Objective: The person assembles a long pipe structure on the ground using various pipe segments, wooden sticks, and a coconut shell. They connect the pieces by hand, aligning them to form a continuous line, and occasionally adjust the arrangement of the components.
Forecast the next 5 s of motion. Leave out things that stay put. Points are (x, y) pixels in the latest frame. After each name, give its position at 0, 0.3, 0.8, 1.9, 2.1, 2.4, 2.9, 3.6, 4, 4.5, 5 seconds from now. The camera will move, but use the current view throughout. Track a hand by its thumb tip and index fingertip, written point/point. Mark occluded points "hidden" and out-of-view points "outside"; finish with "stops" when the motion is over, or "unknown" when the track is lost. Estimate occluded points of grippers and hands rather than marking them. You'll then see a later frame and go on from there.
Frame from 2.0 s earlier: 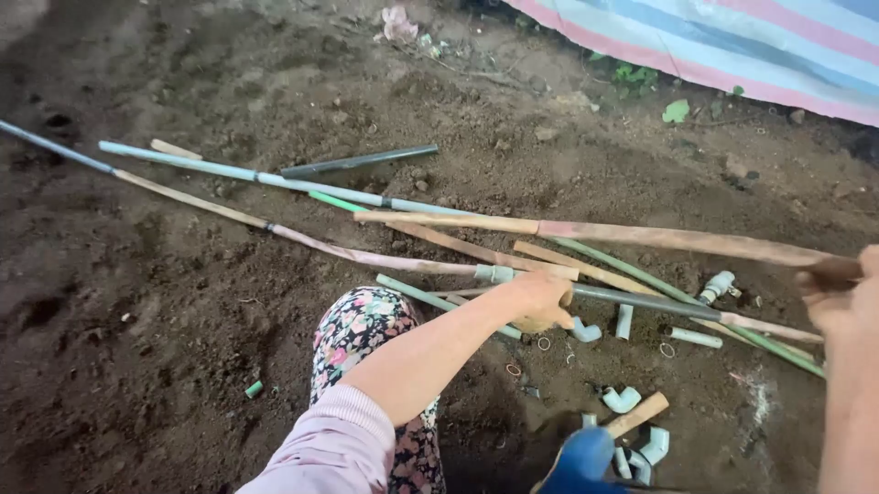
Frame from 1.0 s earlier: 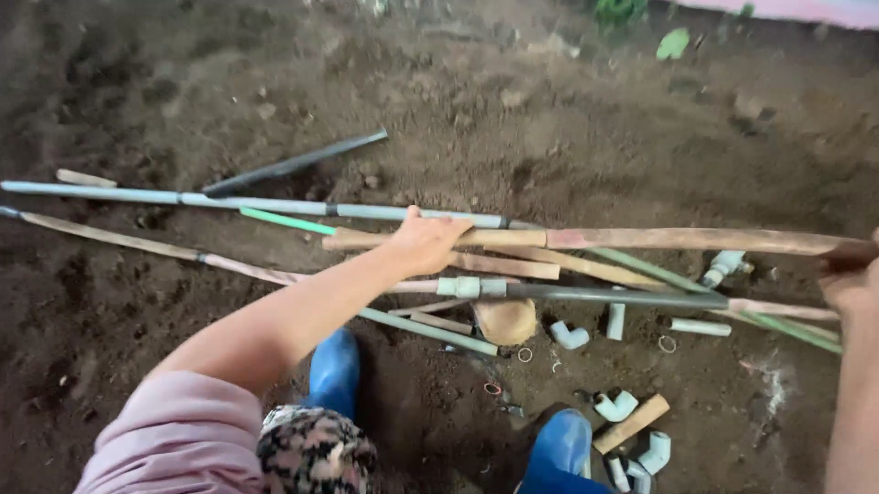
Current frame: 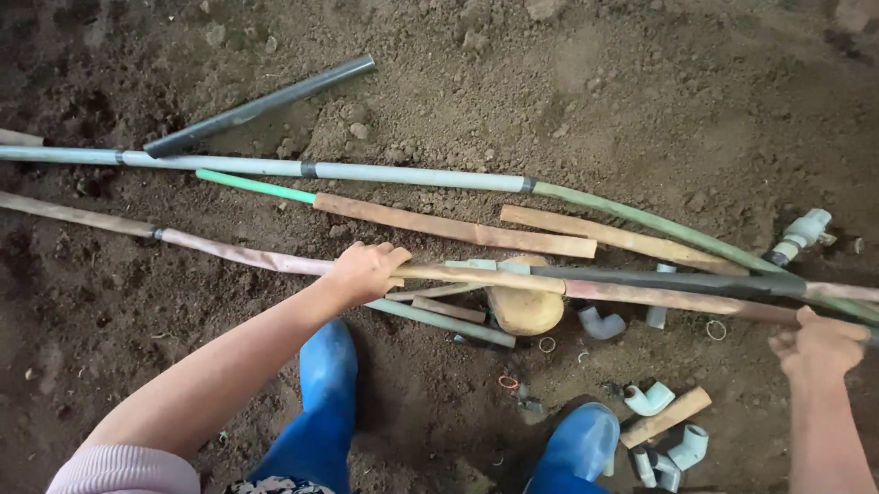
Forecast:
tan and pink jointed hose: (639, 295) (632, 296) (588, 315) (596, 321) stops
long pink hose with pale green coupling: (196, 243) (196, 243) (196, 243) (186, 196) (193, 194) (194, 199) (191, 203) (151, 200) (141, 204) stops
dark gray pipe with pinkish hose extension: (742, 285) (742, 285) (742, 285) (736, 297) (738, 300) (722, 303) (699, 298) (682, 298) (683, 300) (690, 302) (734, 298)
left hand: (401, 281)/(401, 263) (384, 280)/(380, 261) (378, 299)/(377, 269) (291, 218)/(309, 210) (302, 216)/(319, 207) (299, 227)/(319, 211) (300, 233)/(318, 202) (265, 232)/(275, 218) (272, 240)/(270, 219) (343, 244)/(374, 234) (323, 232)/(350, 228)
right hand: (815, 319)/(831, 326) (701, 264)/(718, 263) (576, 319)/(582, 300) (606, 286)/(622, 268) (612, 287)/(628, 260) (615, 291)/(626, 266) (602, 291)/(622, 282) (574, 288)/(585, 270) (571, 294)/(585, 272) (575, 296)/(587, 275) (604, 287)/(616, 260)

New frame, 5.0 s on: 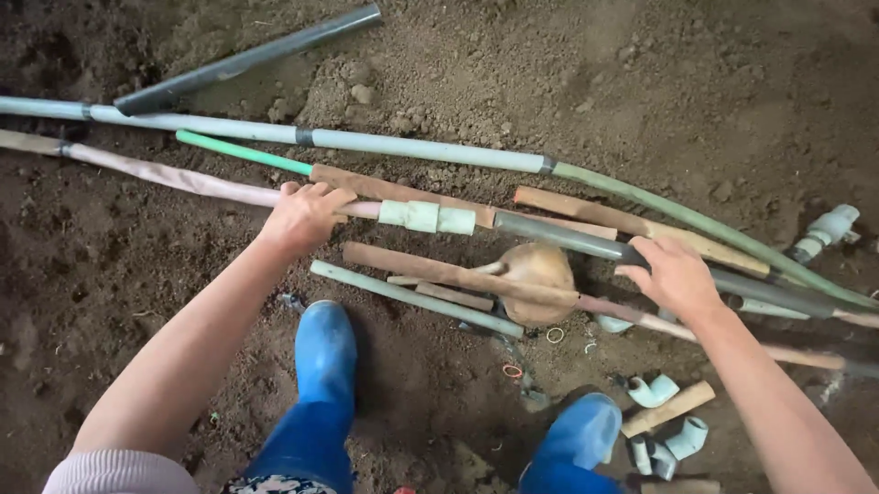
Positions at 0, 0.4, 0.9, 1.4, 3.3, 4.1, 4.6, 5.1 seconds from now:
tan and pink jointed hose: (615, 310) (615, 310) (615, 310) (613, 309) (494, 161) (118, 160) (194, 177) (262, 196)
left hand: (323, 204)/(352, 199) (313, 201)/(349, 187) (424, 276)/(420, 238) (415, 291)/(405, 257) (428, 258)/(421, 242) (162, 163)/(176, 166) (244, 174)/(257, 182) (350, 216)/(336, 237)

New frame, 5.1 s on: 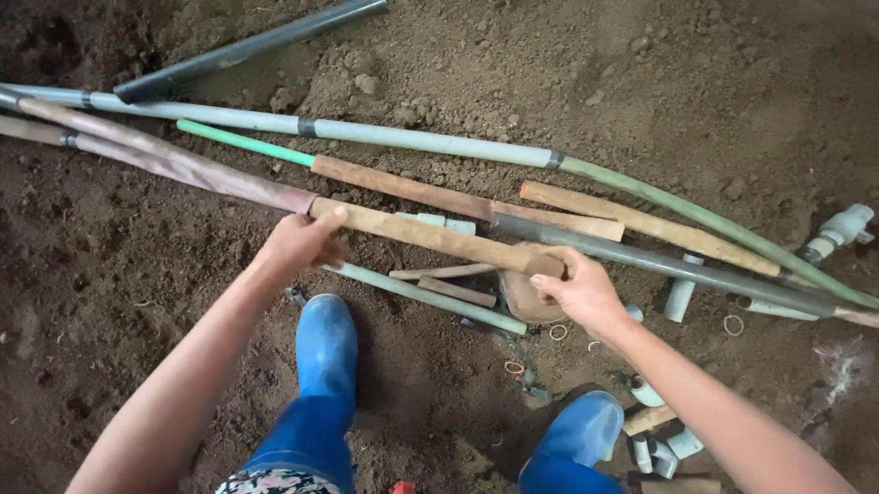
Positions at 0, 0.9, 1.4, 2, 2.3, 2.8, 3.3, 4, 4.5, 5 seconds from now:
tan and pink jointed hose: (261, 191) (261, 189) (251, 178) (233, 174) (235, 176) (233, 174) (230, 175) (218, 172) (215, 185) (222, 166)
dark gray pipe with pinkish hose extension: (762, 290) (778, 294) (787, 342) (778, 338) (777, 335) (782, 326) (784, 325) (784, 322) (717, 320) (617, 249)
left hand: (349, 213)/(335, 233) (468, 261)/(480, 221) (446, 242)/(464, 209) (440, 236)/(453, 202) (451, 239)/(452, 208) (462, 250)/(470, 211) (463, 249)/(465, 214) (473, 249)/(495, 213) (483, 262)/(494, 224) (503, 235)/(513, 198)
right hand: (532, 281)/(540, 250) (595, 272)/(597, 237) (640, 295)/(638, 265) (644, 306)/(641, 276) (640, 305)/(636, 273) (646, 297)/(643, 266) (647, 297)/(636, 267) (650, 297)/(639, 267) (616, 303)/(616, 266) (631, 268)/(632, 236)

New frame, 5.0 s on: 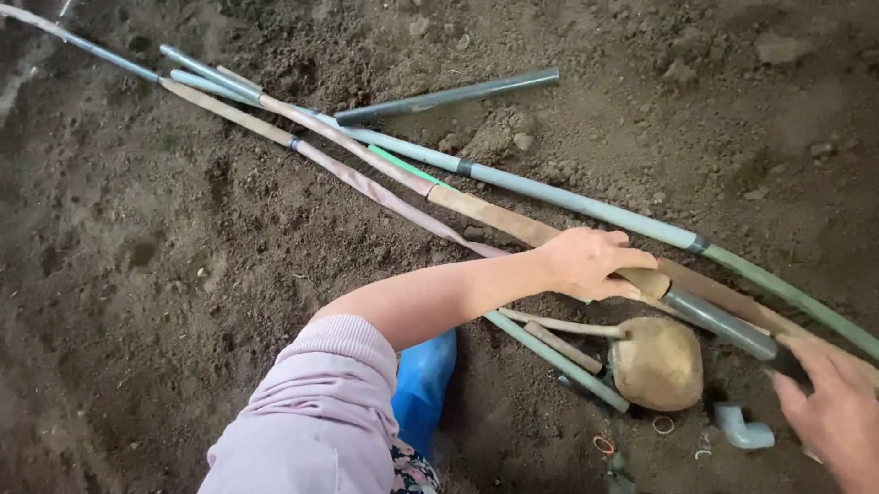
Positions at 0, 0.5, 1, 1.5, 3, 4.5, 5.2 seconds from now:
tan and pink jointed hose: (405, 177) (403, 182) (403, 184) (410, 179) (426, 196) (468, 226) (483, 240)
dark gray pipe with pinkish hose extension: (762, 346) (750, 355) (746, 352) outside outside outside outside
left hand: (636, 294)/(654, 262) (624, 307)/(645, 278) (622, 309)/(644, 280) (621, 304)/(639, 273) (602, 309)/(621, 285) (580, 336)/(594, 313) (653, 376)/(668, 353)
right hand: (775, 373)/(784, 339) (754, 387)/(772, 346) (755, 385)/(770, 349) (747, 378)/(766, 345) (812, 388)/(793, 355) outside outside

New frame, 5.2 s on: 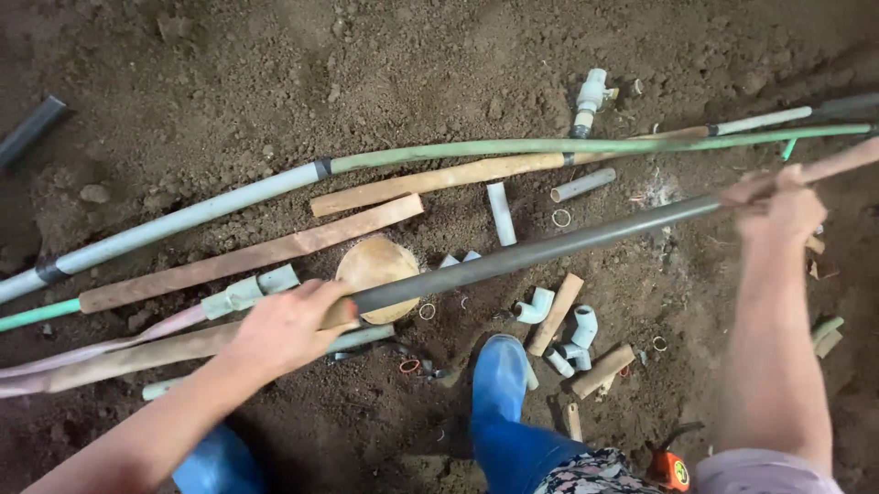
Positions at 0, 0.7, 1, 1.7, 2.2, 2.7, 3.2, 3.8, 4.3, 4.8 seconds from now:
tan and pink jointed hose: (41, 381) (59, 361) outside outside outside outside outside outside outside outside
dark gray pipe with pinkish hose extension: (646, 220) (592, 222) (577, 225) (555, 231) (560, 229) (561, 228) (576, 227) (585, 239) (582, 233) (578, 233)
left hand: (356, 315)/(356, 284) (356, 311)/(347, 271) (341, 312)/(334, 277) (335, 314)/(325, 283) (338, 313)/(333, 276) (338, 317)/(335, 272) (341, 317)/(337, 276) (337, 323)/(333, 281) (340, 328)/(329, 303) (344, 332)/(330, 314)
right hand: (791, 172)/(777, 170) (448, 295)/(436, 265) (440, 289)/(424, 259) (422, 288)/(407, 254) (422, 289)/(408, 255) (424, 290)/(409, 257) (422, 295)/(409, 262) (414, 302)/(406, 268) stops

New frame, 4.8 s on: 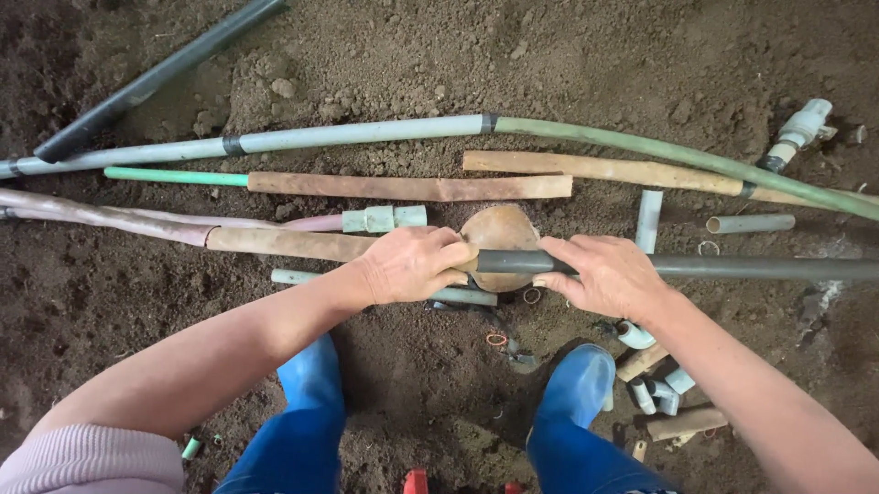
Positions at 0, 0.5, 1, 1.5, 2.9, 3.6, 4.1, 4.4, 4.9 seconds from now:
tan and pink jointed hose: (168, 229) (174, 227) (177, 224) (172, 227) (187, 194) stops
dark gray pipe with pinkish hose extension: (769, 269) (764, 274) (759, 281) (757, 297) (718, 269) stops
thin curved wooden stick: hidden hidden hidden hidden (427, 253) (423, 256) (420, 246) (416, 246) (408, 248)
left hand: (468, 283)/(461, 262) (463, 280)/(462, 252) (460, 283)/(458, 247) (462, 277)/(458, 246) (383, 276)/(377, 264) (378, 295)/(385, 278) (381, 286)/(379, 270) (365, 309)/(369, 272) (351, 294)/(349, 279)
right hand: (539, 282)/(540, 250) (533, 277)/(532, 250) (524, 276)/(533, 263) (523, 274)/(541, 279) (549, 271)/(557, 236) (539, 272)/(539, 238) stops

